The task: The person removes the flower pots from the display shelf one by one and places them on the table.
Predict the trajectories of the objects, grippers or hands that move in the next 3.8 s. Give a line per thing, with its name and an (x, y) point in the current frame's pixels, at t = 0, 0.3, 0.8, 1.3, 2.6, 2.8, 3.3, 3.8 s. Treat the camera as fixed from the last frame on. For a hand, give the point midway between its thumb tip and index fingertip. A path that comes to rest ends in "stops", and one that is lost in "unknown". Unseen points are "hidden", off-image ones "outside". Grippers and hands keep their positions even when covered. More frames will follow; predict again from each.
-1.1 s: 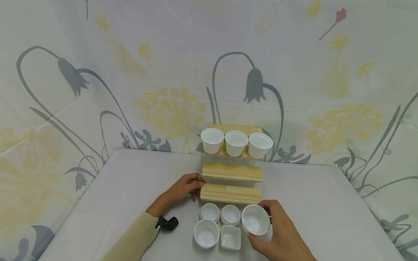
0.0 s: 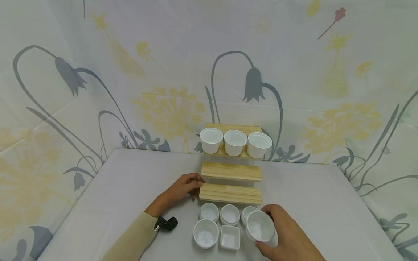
white round flower pot: (260, 226) (260, 230) (259, 233) (257, 235) (255, 239) stops
right hand: (258, 226) (259, 229) (258, 234) (256, 236) (256, 240) (255, 240) (255, 239) (255, 229)

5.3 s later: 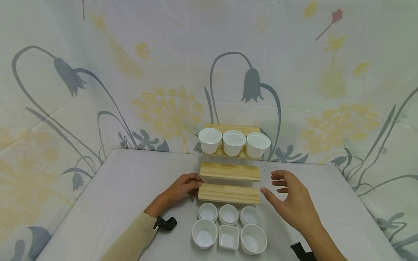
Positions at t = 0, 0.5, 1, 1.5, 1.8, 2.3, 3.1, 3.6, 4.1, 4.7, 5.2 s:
right hand: (268, 181) (269, 171) (270, 165) (269, 160) (268, 157) (267, 152) (265, 146) stops

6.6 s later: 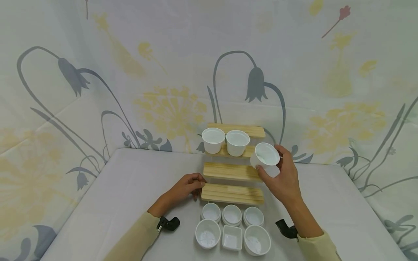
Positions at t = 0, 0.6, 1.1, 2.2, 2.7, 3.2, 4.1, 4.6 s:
white round flower pot: (265, 157) (265, 162) (265, 168) (269, 183) (274, 191) (276, 197) (283, 207) (282, 212)
right hand: (267, 156) (267, 162) (267, 167) (270, 180) (274, 189) (275, 193) (279, 205) (278, 209)

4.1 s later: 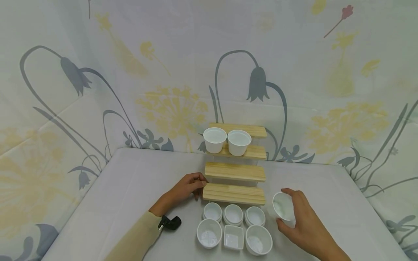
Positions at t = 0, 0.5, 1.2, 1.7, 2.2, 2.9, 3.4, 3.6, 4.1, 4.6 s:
white round flower pot: (284, 207) (283, 211) (281, 214) stops
right hand: (281, 205) (280, 209) (278, 211) (277, 212) (275, 211) (278, 211) (277, 204) (278, 199) (276, 189) (275, 180)

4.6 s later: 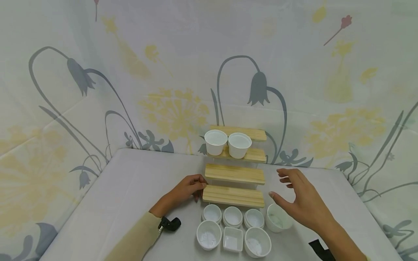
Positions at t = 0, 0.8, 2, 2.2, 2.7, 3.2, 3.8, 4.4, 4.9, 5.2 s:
right hand: (274, 182) (270, 172) (262, 158) (261, 155) (256, 149) (251, 145) (244, 142) (240, 142) (242, 143) (244, 144)

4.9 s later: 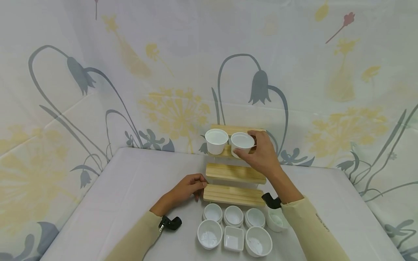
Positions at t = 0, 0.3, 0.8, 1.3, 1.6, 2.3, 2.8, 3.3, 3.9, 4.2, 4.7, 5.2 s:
white round flower pot: (242, 144) (243, 147) (245, 152) (248, 157) (249, 161) (251, 169) (253, 175) (256, 178) (261, 183) (266, 185) (272, 185) (278, 185)
right hand: (243, 142) (244, 144) (246, 149) (248, 155) (249, 158) (252, 167) (254, 172) (256, 175) (261, 180) (265, 181) (272, 182) (277, 182)

